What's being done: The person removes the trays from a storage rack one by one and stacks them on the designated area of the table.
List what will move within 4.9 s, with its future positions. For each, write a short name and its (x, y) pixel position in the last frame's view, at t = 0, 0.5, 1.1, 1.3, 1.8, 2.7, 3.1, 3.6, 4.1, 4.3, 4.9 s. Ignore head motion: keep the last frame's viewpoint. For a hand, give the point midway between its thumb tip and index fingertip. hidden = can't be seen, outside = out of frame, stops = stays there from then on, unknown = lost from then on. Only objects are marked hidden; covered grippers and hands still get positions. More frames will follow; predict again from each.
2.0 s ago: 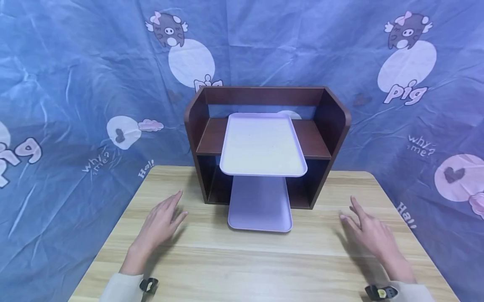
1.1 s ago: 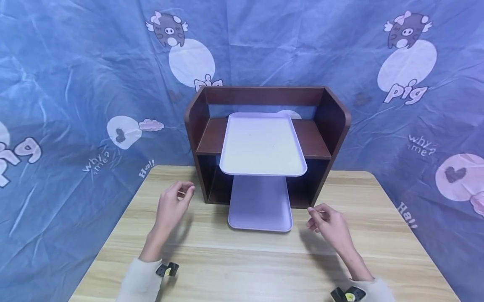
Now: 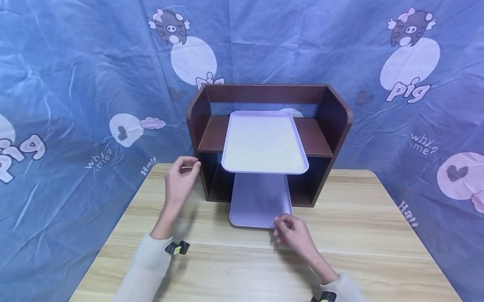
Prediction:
left hand: (201, 162) (196, 149) (202, 147) stops
right hand: (279, 226) (272, 234) (273, 234) (275, 232) (281, 226) (288, 223) (290, 224) (293, 225) (296, 223) (297, 220) (306, 214)

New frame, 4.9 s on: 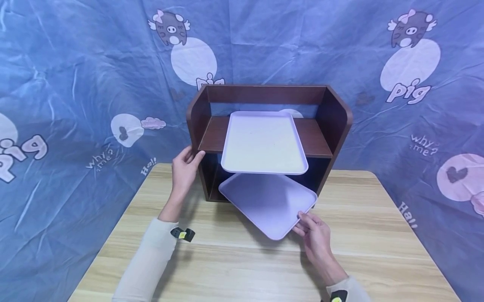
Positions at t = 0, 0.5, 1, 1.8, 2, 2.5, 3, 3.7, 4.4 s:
lavender plastic tray: (266, 197) (265, 202) (266, 207) (267, 215) (267, 217) (264, 225) (261, 231) (261, 239) (261, 242)
right hand: (306, 215) (312, 215) (318, 213) (322, 216) (323, 218) (319, 223) (315, 228) (312, 233) (312, 236)

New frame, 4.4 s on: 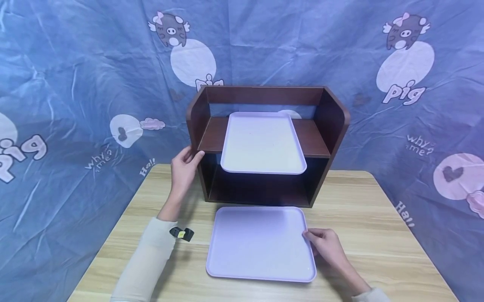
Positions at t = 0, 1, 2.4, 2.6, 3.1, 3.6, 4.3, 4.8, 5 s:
lavender plastic tray: (262, 141) (262, 141) (262, 141) (262, 141) (262, 141) (262, 141) (263, 141) (271, 143) (272, 143)
right hand: (311, 235) (310, 240) (308, 222) (306, 213) (294, 190) (281, 174) (281, 166) (292, 164) (297, 164)

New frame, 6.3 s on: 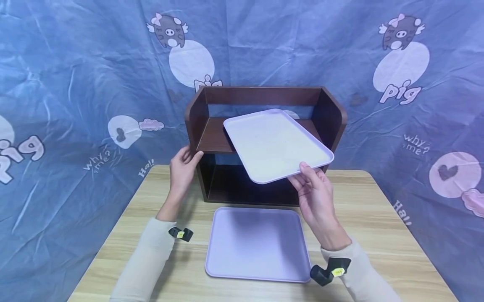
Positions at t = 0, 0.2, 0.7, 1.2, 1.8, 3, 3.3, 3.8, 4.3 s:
lavender plastic tray: (275, 143) (275, 143) (276, 145) (276, 148) (269, 155) (268, 183) (268, 191) (267, 201) (267, 210)
right hand: (308, 163) (311, 162) (320, 163) (328, 162) (334, 162) (336, 174) (334, 180) (331, 189) (329, 200)

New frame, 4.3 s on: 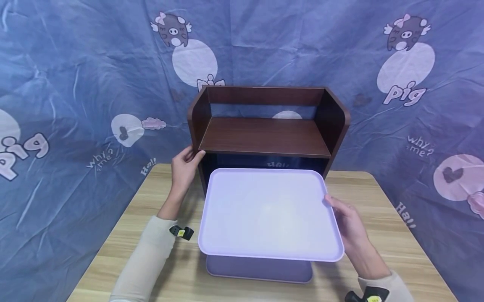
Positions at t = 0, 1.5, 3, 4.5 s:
lavender plastic tray: (268, 211) (264, 226) (261, 238) (259, 241)
right hand: (332, 201) (320, 217) (311, 230) (307, 235)

